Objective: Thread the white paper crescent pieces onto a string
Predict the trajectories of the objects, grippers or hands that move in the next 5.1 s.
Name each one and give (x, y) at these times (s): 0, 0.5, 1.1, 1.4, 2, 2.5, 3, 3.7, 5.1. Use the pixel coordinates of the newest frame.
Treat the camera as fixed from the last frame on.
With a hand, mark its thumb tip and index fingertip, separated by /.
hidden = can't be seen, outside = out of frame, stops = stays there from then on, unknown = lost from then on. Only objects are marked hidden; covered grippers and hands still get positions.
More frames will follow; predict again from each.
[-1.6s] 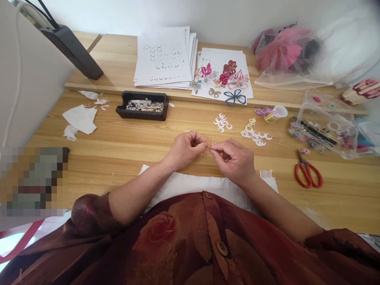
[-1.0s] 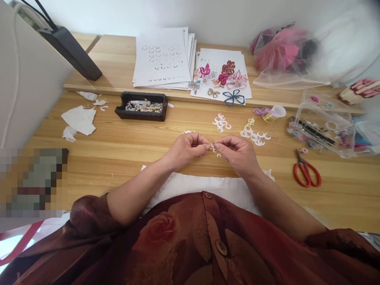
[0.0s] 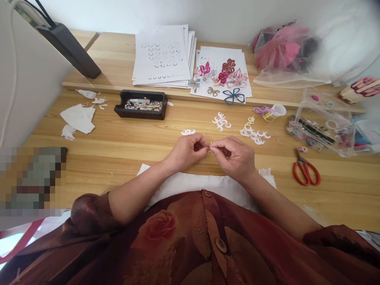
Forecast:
left hand: (209, 149)/(206, 150) (212, 142)/(205, 144) (210, 143)/(204, 144) (210, 149)/(207, 149) (211, 141)/(204, 144) (210, 142)/(204, 144) (213, 148)/(207, 148) (210, 141)/(204, 143) (213, 148)/(207, 148)

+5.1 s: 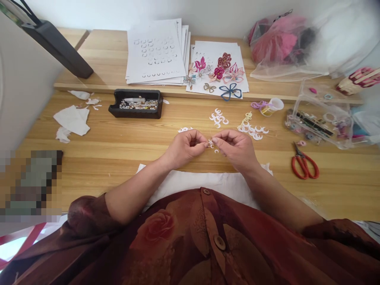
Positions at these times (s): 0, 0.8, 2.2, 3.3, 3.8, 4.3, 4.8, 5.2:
small paper crescent piece with gold thread: (210, 142) (205, 140) (203, 136) (209, 138) (205, 132) (204, 135) (204, 136) (209, 135)
left hand: (210, 146)/(204, 146) (207, 138)/(200, 141) (204, 135)/(199, 138) (211, 140)/(204, 140) (207, 134)/(197, 136) (205, 135)/(198, 136) (205, 137)/(199, 137) (211, 139)/(201, 140)
right hand: (212, 140)/(213, 141) (209, 145)/(208, 147) (208, 144)/(209, 136) (215, 131)/(214, 133) (207, 137)/(210, 139) (210, 141)/(205, 145) (209, 140)/(204, 144) (213, 129)/(212, 132)

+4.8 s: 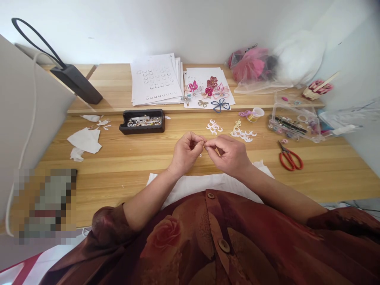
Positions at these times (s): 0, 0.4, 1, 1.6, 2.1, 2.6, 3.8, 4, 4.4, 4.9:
right hand: (210, 145)/(206, 149) (212, 136)/(211, 139) (206, 142)/(207, 146) (212, 144)/(207, 148) (210, 145)/(207, 148) (205, 138)/(208, 140) (208, 146)/(204, 148) (209, 145)/(206, 148) (204, 136)/(206, 137) (198, 139)/(204, 141)

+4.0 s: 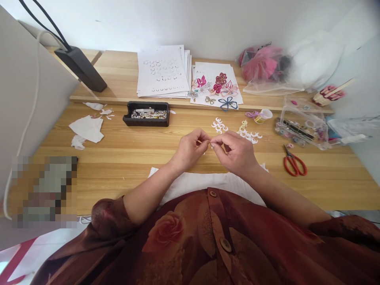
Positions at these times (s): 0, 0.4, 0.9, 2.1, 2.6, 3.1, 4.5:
small paper crescent piece with gold thread: (210, 142) (213, 139) (208, 134) (209, 136) (209, 138) (210, 134) (204, 131)
left hand: (209, 141)/(208, 143) (216, 140)/(210, 142) (210, 134)/(204, 137) (209, 135)/(204, 136) (209, 138)/(206, 141) (213, 134)/(207, 138) (208, 131)/(201, 134)
right hand: (216, 143)/(211, 146) (211, 134)/(213, 135) (205, 136)/(210, 139) (217, 141)/(212, 143) (212, 140)/(211, 143) (206, 132)/(212, 133) (206, 131)/(206, 130)

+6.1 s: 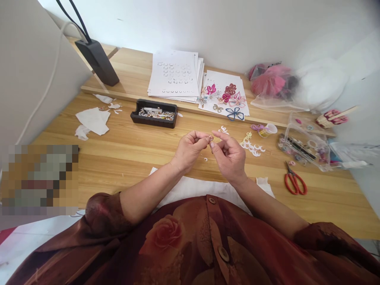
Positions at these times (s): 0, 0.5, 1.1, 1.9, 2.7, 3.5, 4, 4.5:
left hand: (215, 137)/(208, 140) (215, 137)/(208, 140) (217, 138)/(210, 140) (219, 140)/(212, 142) (218, 146)/(213, 146) (215, 139)/(208, 141) (216, 145)/(211, 146) (219, 141)/(212, 143)
right hand: (211, 143)/(210, 134) (210, 144)/(211, 133) (217, 146)/(212, 146) (216, 141)/(217, 144) (220, 139)/(218, 143) (217, 144)/(213, 147) (217, 142)/(213, 146) (213, 140)/(215, 142)

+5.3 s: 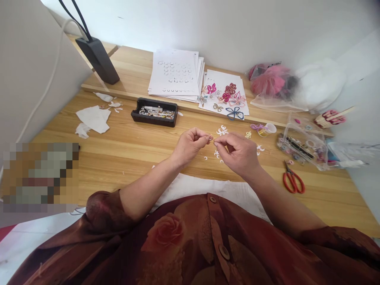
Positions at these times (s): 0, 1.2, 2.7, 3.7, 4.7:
left hand: (213, 137)/(206, 139) (219, 143)/(214, 144) (218, 145)/(213, 145) (216, 139)/(209, 141) (216, 140)/(212, 141)
right hand: (219, 142)/(215, 146) (216, 138)/(218, 138) (215, 138)/(217, 139) stops

